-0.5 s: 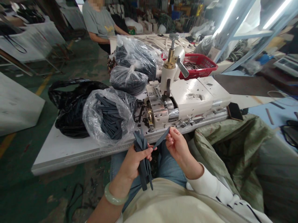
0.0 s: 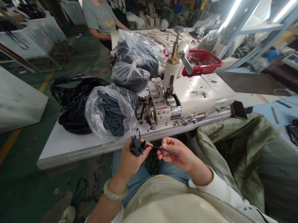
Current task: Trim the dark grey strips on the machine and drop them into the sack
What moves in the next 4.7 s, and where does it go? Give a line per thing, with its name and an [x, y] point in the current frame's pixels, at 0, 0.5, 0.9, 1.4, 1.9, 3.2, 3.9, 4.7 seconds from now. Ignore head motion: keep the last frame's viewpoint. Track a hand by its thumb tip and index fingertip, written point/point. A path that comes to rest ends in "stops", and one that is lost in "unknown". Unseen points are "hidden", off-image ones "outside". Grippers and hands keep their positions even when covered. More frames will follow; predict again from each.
bundle of dark grey strips: [137, 147] [138, 151] [139, 149] [136, 148] [135, 149] [146, 165] [145, 157] [145, 156]
dark grey strip: [164, 150] [157, 156] [158, 157] [164, 129] [168, 105] hidden hidden hidden
left hand: [150, 147]/[145, 145] [148, 145]/[146, 143] [149, 143]/[146, 142] [147, 141]/[144, 140] [146, 140]/[141, 140] [157, 152]/[156, 152] [157, 149]/[153, 146] [157, 149]/[150, 143]
right hand: [164, 145]/[165, 148] [155, 157]/[157, 150] [156, 144]/[149, 155] [164, 126]/[164, 133] [167, 105]/[168, 112] [152, 146]/[154, 149] [161, 144]/[155, 142] [159, 133]/[159, 138]

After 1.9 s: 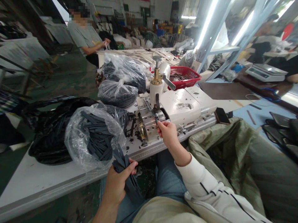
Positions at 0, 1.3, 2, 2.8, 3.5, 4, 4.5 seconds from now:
bundle of dark grey strips: [126, 175] [139, 194] [137, 183] [137, 181] [134, 183] [133, 182] [138, 185]
dark grey strip: hidden hidden [150, 164] [152, 158] [158, 122] [163, 118] hidden
left hand: [137, 163]/[132, 162] [150, 176]/[149, 176] [150, 172]/[145, 168] [149, 171]/[142, 165] [146, 170]/[142, 168] [145, 169]/[141, 167] [142, 163]/[147, 167]
right hand: [157, 121]/[158, 127] [143, 169]/[147, 171] [153, 166]/[147, 163] [151, 153]/[151, 157] [159, 121]/[159, 129] [164, 118]/[162, 124] [219, 151]/[222, 147]

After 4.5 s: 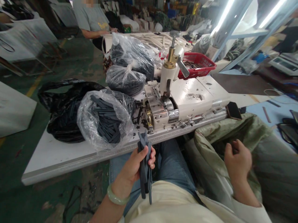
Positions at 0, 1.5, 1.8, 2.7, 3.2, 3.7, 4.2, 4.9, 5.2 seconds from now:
bundle of dark grey strips: [145, 166] [136, 157] [130, 157] [132, 157] [134, 160] [132, 160] [141, 166] [141, 170] [139, 164]
dark grey strip: hidden [153, 154] [153, 151] [171, 120] [170, 128] [167, 107] hidden hidden hidden
dark grey strip: hidden hidden hidden hidden hidden hidden hidden [156, 147] [164, 138]
left hand: [149, 147]/[153, 151] [148, 148]/[142, 148] [140, 146]/[134, 146] [141, 146]/[136, 145] [143, 148]/[138, 148] [141, 148]/[136, 147] [150, 152]/[147, 150] [152, 157]/[148, 155] [148, 153]/[145, 152]
right hand: [226, 144]/[230, 141] [154, 151]/[150, 157] [152, 150]/[150, 156] [173, 124]/[169, 124] [170, 131]/[166, 129] [170, 110]/[169, 116] [233, 150]/[233, 151] [158, 143]/[154, 145] [168, 131]/[164, 134]

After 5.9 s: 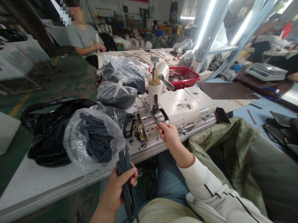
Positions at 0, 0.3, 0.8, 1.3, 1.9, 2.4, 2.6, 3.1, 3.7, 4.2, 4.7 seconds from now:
bundle of dark grey strips: [128, 183] [127, 184] [138, 185] [131, 198] [135, 191] [134, 189] [135, 191] [135, 189] [133, 187] [133, 186] [136, 187]
dark grey strip: [157, 121] [171, 121] hidden hidden hidden hidden hidden hidden hidden hidden hidden
dark grey strip: hidden hidden hidden [147, 161] [151, 163] [151, 161] [151, 160] [150, 159] [157, 123] [160, 122] hidden
left hand: [137, 168]/[134, 169] [137, 169]/[134, 168] [148, 172]/[147, 167] [143, 175]/[143, 173] [146, 177]/[143, 172] [146, 173]/[142, 170] [145, 174]/[144, 168] [147, 172]/[144, 169] [144, 170]/[141, 169] [143, 169]/[140, 168] [145, 172]/[145, 165]
right hand: [159, 122]/[159, 128] [172, 120]/[170, 126] [205, 152]/[206, 149] [156, 147]/[154, 148] [158, 152]/[155, 152] [158, 151]/[154, 151] [153, 159]/[150, 157] [149, 154]/[146, 159] [157, 124]/[158, 130] [161, 122]/[160, 128] [224, 150]/[230, 148]

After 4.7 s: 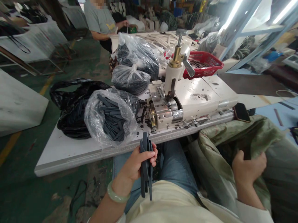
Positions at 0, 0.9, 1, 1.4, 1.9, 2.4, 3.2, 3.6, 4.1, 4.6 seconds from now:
bundle of dark grey strips: [147, 165] [151, 172] [149, 169] [144, 159] [140, 159] [139, 156] [139, 156] [147, 155] [142, 158] [141, 157]
dark grey strip: hidden [157, 148] [160, 145] [160, 142] [158, 147] [167, 120] [175, 108] [165, 143] [158, 155] [157, 153]
left hand: [156, 154]/[156, 148] [165, 157]/[162, 154] [161, 155]/[158, 152] [152, 143]/[149, 141] [148, 143]/[143, 144] [149, 141]/[144, 143] [147, 142]/[143, 143] [158, 142]/[157, 139] [151, 142]/[146, 148] [150, 142]/[145, 144]
right hand: [238, 147]/[246, 145] [159, 147]/[157, 146] [166, 139]/[165, 139] [170, 141]/[171, 143] [175, 137]/[168, 143] [168, 122]/[167, 130] [178, 108]/[176, 114] [165, 140]/[174, 153] [169, 141]/[149, 160] [161, 153]/[152, 163]

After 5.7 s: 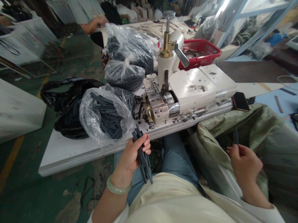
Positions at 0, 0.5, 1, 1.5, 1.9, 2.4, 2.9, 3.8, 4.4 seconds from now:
bundle of dark grey strips: [142, 154] [152, 165] [150, 160] [145, 157] [141, 152] [140, 154] [146, 155] [154, 161] [146, 163]
dark grey strip: hidden hidden [161, 146] [155, 146] [166, 109] [185, 102] [182, 134] hidden hidden
left hand: [148, 137]/[149, 138] [166, 157]/[164, 152] [162, 150]/[160, 148] [157, 146]/[153, 147] [151, 140]/[147, 142] [150, 139]/[146, 141] [155, 140]/[152, 141] [163, 145]/[165, 143] [155, 148]/[154, 144]
right hand: [227, 143]/[225, 144] [154, 150]/[151, 142] [162, 139]/[163, 131] [161, 136]/[156, 140] [165, 111]/[163, 117] [183, 105]/[178, 109] [186, 129]/[183, 130] [223, 147]/[220, 148] [171, 130]/[172, 135]

